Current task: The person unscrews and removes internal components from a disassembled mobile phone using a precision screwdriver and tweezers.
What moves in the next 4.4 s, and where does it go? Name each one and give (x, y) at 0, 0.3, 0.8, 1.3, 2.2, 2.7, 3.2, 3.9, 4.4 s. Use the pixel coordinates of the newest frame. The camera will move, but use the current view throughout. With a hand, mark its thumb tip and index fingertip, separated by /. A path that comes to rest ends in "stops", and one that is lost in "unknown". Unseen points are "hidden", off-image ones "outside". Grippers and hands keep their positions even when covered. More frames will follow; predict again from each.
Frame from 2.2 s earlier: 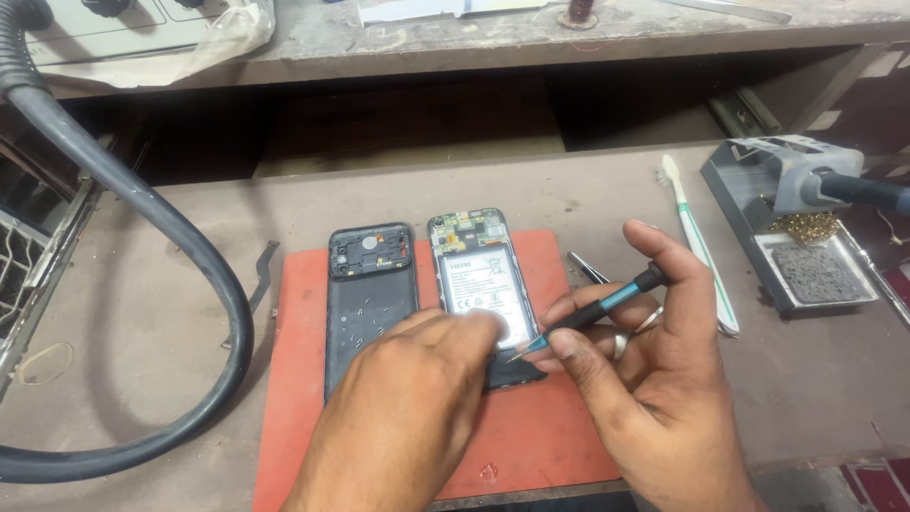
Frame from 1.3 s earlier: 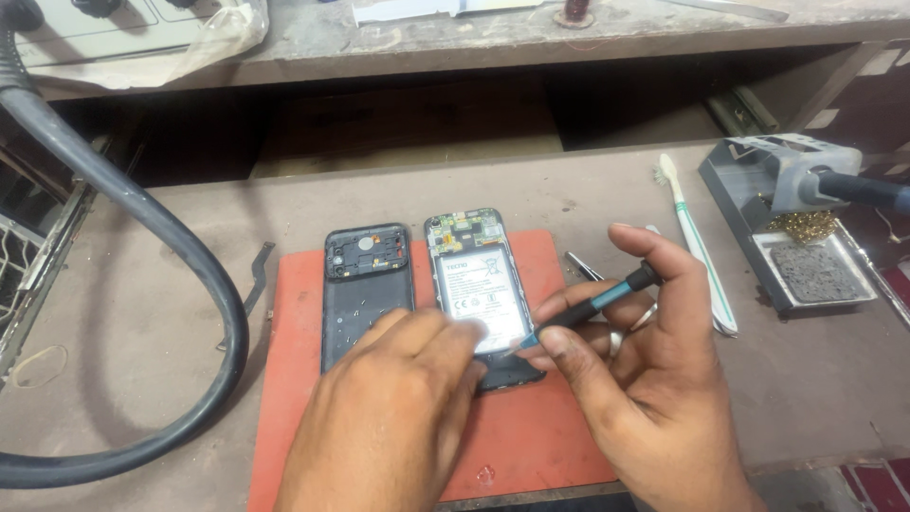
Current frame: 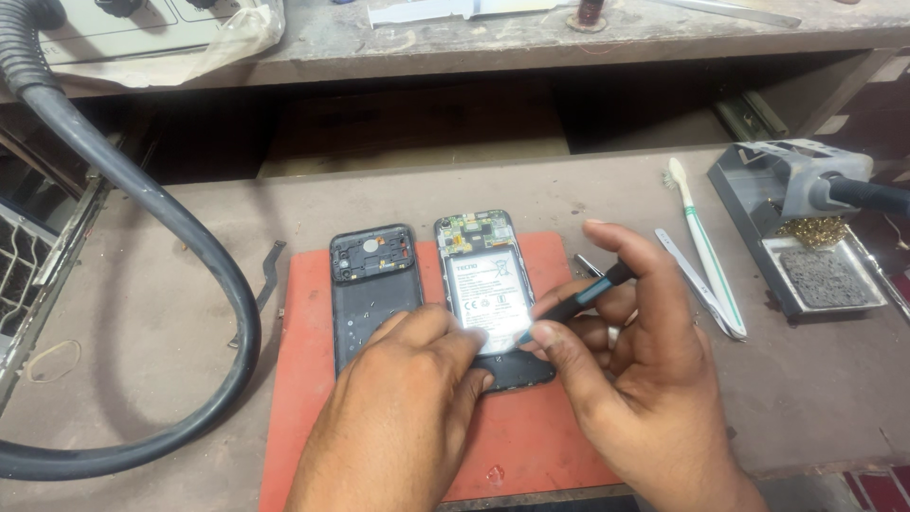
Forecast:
black and blue precision screwdriver: (574, 304) (574, 305) (574, 306) (577, 307) (576, 308) (576, 306) (601, 300) (637, 306) (639, 306)
left hand: (478, 379)/(475, 346) (480, 381)/(477, 358) (481, 382)/(478, 355) (480, 384)/(477, 358) (481, 383)/(478, 354) (478, 382)/(477, 373) (495, 362)/(491, 361) (524, 360)/(511, 343) (526, 352)/(513, 344)
right hand: (546, 333)/(590, 232) (544, 332)/(589, 229) (547, 334)/(590, 234) (550, 335)/(596, 236) (546, 335)/(593, 238) (547, 336)/(597, 235) (575, 325)/(640, 230) (616, 312)/(689, 232) (616, 317)/(695, 232)

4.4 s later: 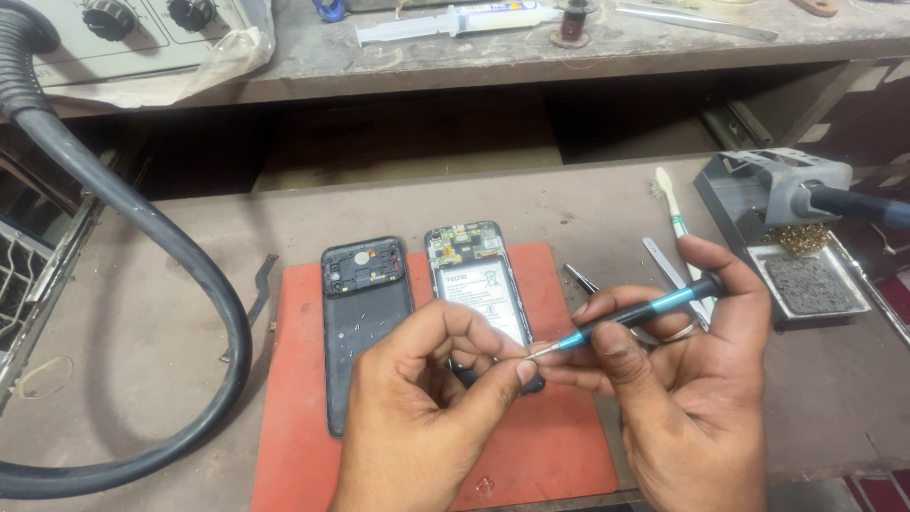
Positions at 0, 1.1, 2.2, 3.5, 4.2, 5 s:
black and blue precision screwdriver: (628, 316) (641, 312) (593, 316) (607, 350) (614, 342) (602, 350)
tiny phone screw: (528, 358) hidden hidden hidden (514, 342) (505, 346)
left hand: (520, 362)/(507, 355) (525, 357)/(503, 320) (489, 377)/(488, 368) (492, 359)/(487, 341) (487, 348)/(470, 326) (487, 348)/(451, 324)
right hand: (606, 327)/(681, 243) (620, 310)/(691, 252) (562, 336)/(623, 262) (584, 346)/(594, 323) (601, 355)/(607, 333) (599, 366)/(592, 332)

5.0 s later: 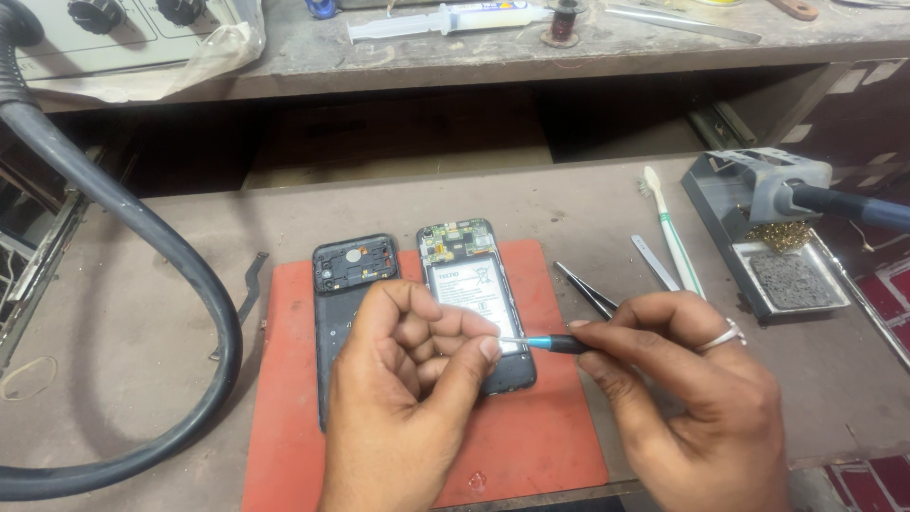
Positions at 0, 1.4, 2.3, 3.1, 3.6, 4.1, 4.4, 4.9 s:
black and blue precision screwdriver: (594, 344) (602, 308) (601, 316) (604, 394) (568, 390) (592, 334) (582, 346) (582, 384)
tiny phone screw: (499, 340) (542, 363) (538, 366) hidden hidden hidden hidden hidden
left hand: (481, 342)/(445, 319) (527, 366)/(518, 334) (501, 374)/(510, 356) (484, 372)/(496, 339) (485, 372)/(501, 339) (495, 380)/(507, 349) (500, 380)/(516, 348) (501, 365)/(514, 342)
right hand: (591, 360)/(584, 327) (571, 344)/(646, 217) (571, 355)/(647, 229) (597, 404)/(566, 375) (572, 401)/(567, 378) (571, 368)/(569, 354) (553, 372)/(564, 333) (581, 386)/(574, 312)

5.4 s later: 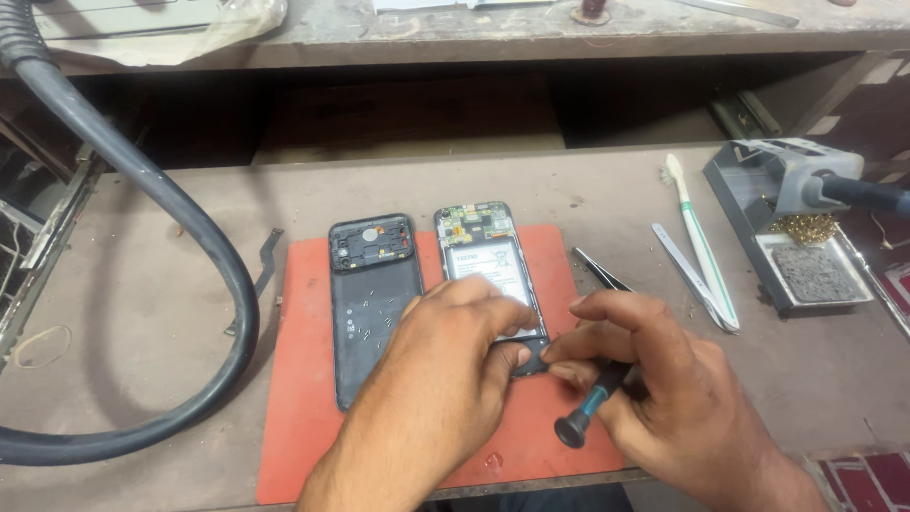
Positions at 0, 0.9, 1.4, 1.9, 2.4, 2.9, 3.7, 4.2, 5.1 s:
black and blue precision screwdriver: (604, 387) (610, 391) (703, 332) (665, 300) (618, 318) (617, 319) (603, 331) (596, 324) (594, 326)
left hand: (524, 352)/(532, 329) (523, 350)/(532, 325) (533, 357)/(537, 342) (533, 360)/(536, 345) stops
right hand: (616, 390)/(587, 307) (577, 378)/(585, 287) (676, 324)/(630, 323) (627, 338)/(668, 252) (593, 361)/(675, 259) (592, 357)/(667, 258) (591, 373)/(639, 286) (588, 367)/(622, 270) (607, 328)/(621, 265)

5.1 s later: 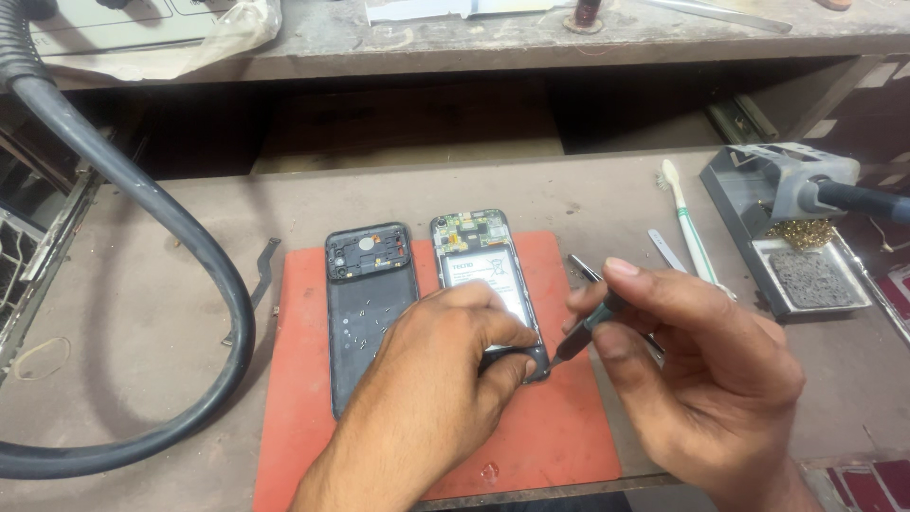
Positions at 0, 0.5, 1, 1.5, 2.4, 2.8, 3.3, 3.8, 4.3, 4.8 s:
right hand: (599, 330)/(612, 267) (594, 344)/(603, 274) (594, 349)/(621, 290) (613, 321)/(620, 289) (612, 319)/(629, 277) (613, 313)/(622, 269) (620, 307)/(624, 264) (629, 302)/(629, 265) (639, 309)/(633, 269) (642, 305)/(639, 270)

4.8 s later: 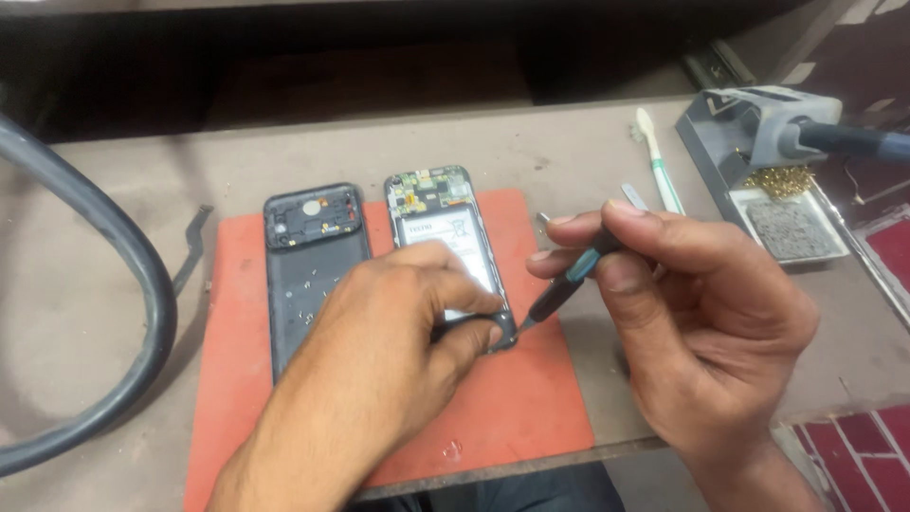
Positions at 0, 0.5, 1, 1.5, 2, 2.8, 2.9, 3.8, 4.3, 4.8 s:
black and blue precision screwdriver: (569, 282) (561, 291) (561, 302) (550, 294) (551, 302) (550, 307) (554, 307) (552, 301) (552, 292) (569, 249)
left hand: (494, 328)/(499, 312) (493, 333)/(494, 318) (494, 336)/(495, 321) (500, 339)/(497, 317) (500, 345)/(494, 320) (502, 345)/(495, 318) (502, 347)/(495, 320) (499, 350)/(495, 322) (507, 345)/(500, 320) (452, 304)/(468, 288)
right hand: (616, 263)/(613, 223) (573, 285)/(597, 230) (588, 277)/(604, 242) (586, 279)/(597, 235) (578, 275)/(594, 240) (576, 277)/(592, 243) (574, 275)/(594, 238) (580, 294)/(593, 252) (557, 287)/(581, 227) (554, 278)/(643, 139)

